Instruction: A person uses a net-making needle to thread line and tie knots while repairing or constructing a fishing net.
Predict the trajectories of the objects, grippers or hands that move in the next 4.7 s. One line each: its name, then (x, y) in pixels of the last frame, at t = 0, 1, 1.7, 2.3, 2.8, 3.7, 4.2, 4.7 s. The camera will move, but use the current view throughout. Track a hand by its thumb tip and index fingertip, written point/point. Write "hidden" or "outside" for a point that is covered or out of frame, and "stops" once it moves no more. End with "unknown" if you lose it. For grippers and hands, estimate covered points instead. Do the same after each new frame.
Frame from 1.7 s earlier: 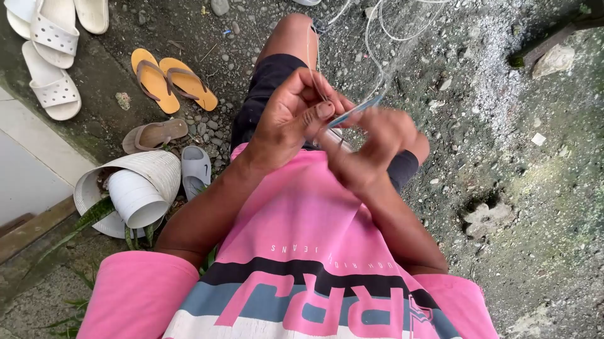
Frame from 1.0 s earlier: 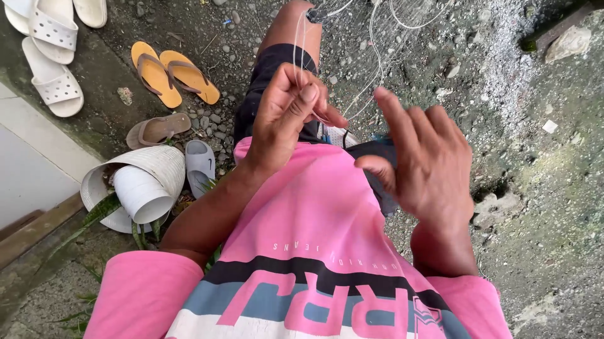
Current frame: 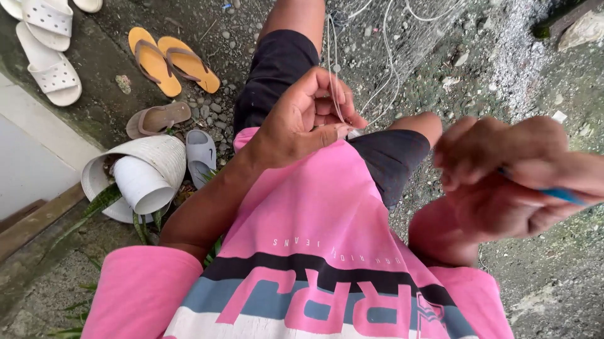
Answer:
blue netting needle: (547, 190) (469, 129) (409, 139) (404, 144) (452, 192) (373, 128) (349, 124) (415, 173)
clear fishing net with white line and sinker: (389, 61) (394, 74) (393, 74) (393, 75) (393, 70) (417, 65) (415, 42) (389, 51)
left hand: (348, 130)/(334, 106) (352, 128)/(339, 111) (348, 130)/(337, 110) (359, 132)/(337, 115) (350, 131)/(331, 102) (322, 94)/(338, 107) (315, 98)/(342, 109) (342, 122)/(319, 114)
right hand: (577, 187)/(483, 193) (436, 132)/(429, 137) (387, 108)/(393, 114) (382, 114)/(391, 114) (427, 169)/(416, 170) (376, 129)/(378, 125) (320, 146)/(378, 144) (379, 170)/(383, 167)

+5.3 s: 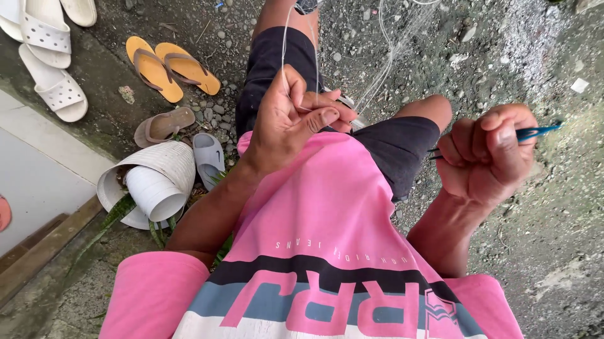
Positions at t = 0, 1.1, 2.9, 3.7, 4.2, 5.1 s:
blue netting needle: (519, 135) (366, 103) (539, 266) (422, 199) (446, 154) (379, 134)
clear fishing net with white line and sinker: (387, 52) (388, 42) (371, 34) (357, 42) (357, 41) (404, 43)
left hand: (330, 109)/(300, 104) (308, 90)/(308, 99) (313, 105)/(289, 97) (305, 105)/(279, 101) (309, 97)/(276, 94) (329, 168)/(292, 123)
right hand: (500, 128)/(490, 130) (359, 94)/(368, 94) (476, 235)/(459, 216) (386, 202)/(370, 184) (424, 163)/(404, 142) (372, 137)/(379, 129)

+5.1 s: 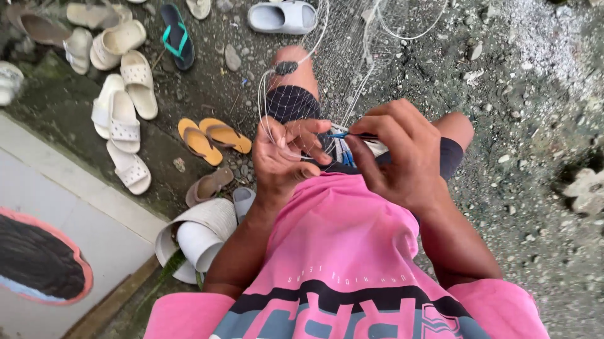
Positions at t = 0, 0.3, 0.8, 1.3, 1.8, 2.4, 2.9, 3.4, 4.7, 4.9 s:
blue netting needle: (351, 136) (363, 158) (366, 178) (383, 184) (400, 189) (412, 163) (329, 156) (266, 151) (257, 176) (255, 181)
clear fishing net with white line and sinker: (357, 61) (378, 74) (400, 52) (375, 55) (366, 65) (350, 65) (359, 73) (360, 74) (342, 93) (339, 94)
small blue-handled scissors: (345, 155) (345, 155) (345, 155) (345, 155) (345, 155) (345, 155) (345, 155) (345, 155) (328, 146) (325, 146)
left hand: (319, 176)/(285, 145) (326, 184)/(298, 155) (305, 163)/(310, 155) (341, 180)/(308, 163) (352, 167)/(315, 163) (296, 141)/(276, 150) (329, 160)/(302, 114) (298, 129)/(310, 116) (288, 151)/(291, 146) (290, 154)/(292, 149)
right hand: (345, 139)/(351, 132) (365, 157)/(367, 155) (358, 174)/(354, 161) (394, 244)/(383, 210) (382, 204)/(367, 180) (398, 154)/(390, 134) (315, 200)/(299, 187) (366, 135)/(367, 131) (334, 150)/(330, 148) (332, 145)/(327, 145)

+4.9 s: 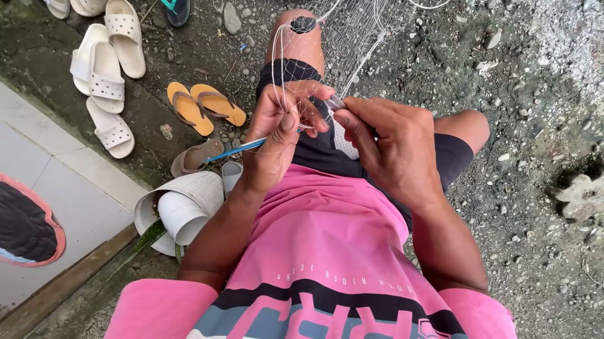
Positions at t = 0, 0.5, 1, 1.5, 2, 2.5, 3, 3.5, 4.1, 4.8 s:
blue netting needle: (245, 147) (240, 133) (242, 136) (241, 136) (261, 111) (261, 107) (255, 131) (392, 127) (365, 108) (352, 118)
clear fishing net with white line and sinker: (357, 49) (349, 52) (357, 51) (361, 54) outside outside outside outside outside outside
small blue-handled scissors: (337, 105) (350, 110) (340, 109) (337, 108) (349, 144) (352, 153) stops
left hand: (290, 118)/(292, 113) (284, 106)/(288, 105) (283, 107)/(287, 105) (283, 106)/(287, 105) (300, 92)/(301, 97) (298, 83)/(302, 95) (318, 105)/(305, 99) (306, 102)/(270, 107) (345, 114)/(306, 113) (350, 122)/(315, 119)
right hand: (340, 112)/(335, 112) (346, 116)/(343, 112) (336, 119)/(335, 113) (345, 113)/(337, 109) (343, 126)/(340, 124) (355, 130)/(362, 128) (275, 141)/(271, 125) (407, 130)/(395, 117) (372, 103)/(375, 100) (335, 136)/(328, 134)

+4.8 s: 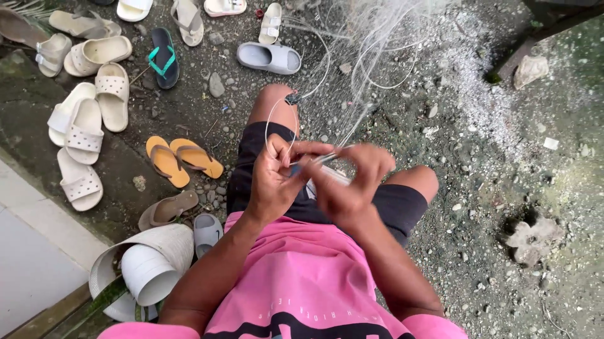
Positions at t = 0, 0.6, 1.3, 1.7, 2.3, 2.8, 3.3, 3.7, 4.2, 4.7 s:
blue netting needle: (316, 161) (332, 151) (315, 204) (307, 230) (315, 262) (328, 212) (340, 171) (331, 179) (323, 293) (324, 233)
clear fishing net with white line and sinker: (361, 71) (353, 57) (352, 86) (343, 95) (343, 107) (348, 104) (357, 105) (363, 105) (372, 105) (360, 114)
left hand: (316, 166)/(287, 164) (286, 149)/(272, 162) (309, 171)/(278, 163) (315, 168)/(277, 161) (312, 173)/(277, 164) (310, 168)/(281, 169) (305, 148)/(288, 161) (308, 149)/(291, 163) (321, 153)/(299, 163) (333, 187)/(302, 177)
right hand: (304, 175)/(298, 173) (330, 147)/(334, 150) (331, 273)/(337, 263) (301, 219)/(298, 206) (288, 243)/(282, 223) (321, 240)/(315, 206) (337, 164)/(338, 162) (322, 179)/(327, 160) (300, 286)/(307, 286) (321, 232)/(315, 217)

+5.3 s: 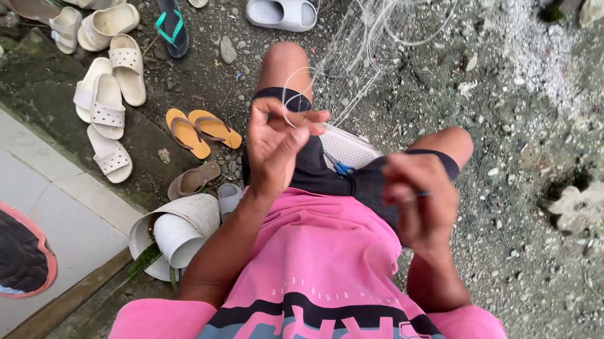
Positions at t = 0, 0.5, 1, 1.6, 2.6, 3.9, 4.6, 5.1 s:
blue netting needle: (419, 194) (385, 150) (367, 130) hidden (326, 152) (391, 175) (333, 155) hidden
clear fishing net with white line and sinker: (357, 57) (357, 50) (367, 53) (348, 53) (372, 48) (376, 60) (367, 59) (357, 55)
left hand: (307, 129)/(290, 118) (303, 115)/(314, 94) (313, 118)/(325, 102) (300, 135)/(289, 127) (316, 126)/(310, 135) (330, 159)/(317, 147) (317, 155)/(314, 146) (306, 141)/(296, 133)
right hand: (393, 189)/(384, 158) (369, 149)/(380, 138) (357, 125)/(362, 114) (348, 256)/(358, 244) (324, 152)/(326, 139) (350, 170)/(336, 160) (332, 159)/(335, 151) (363, 189)/(376, 203)

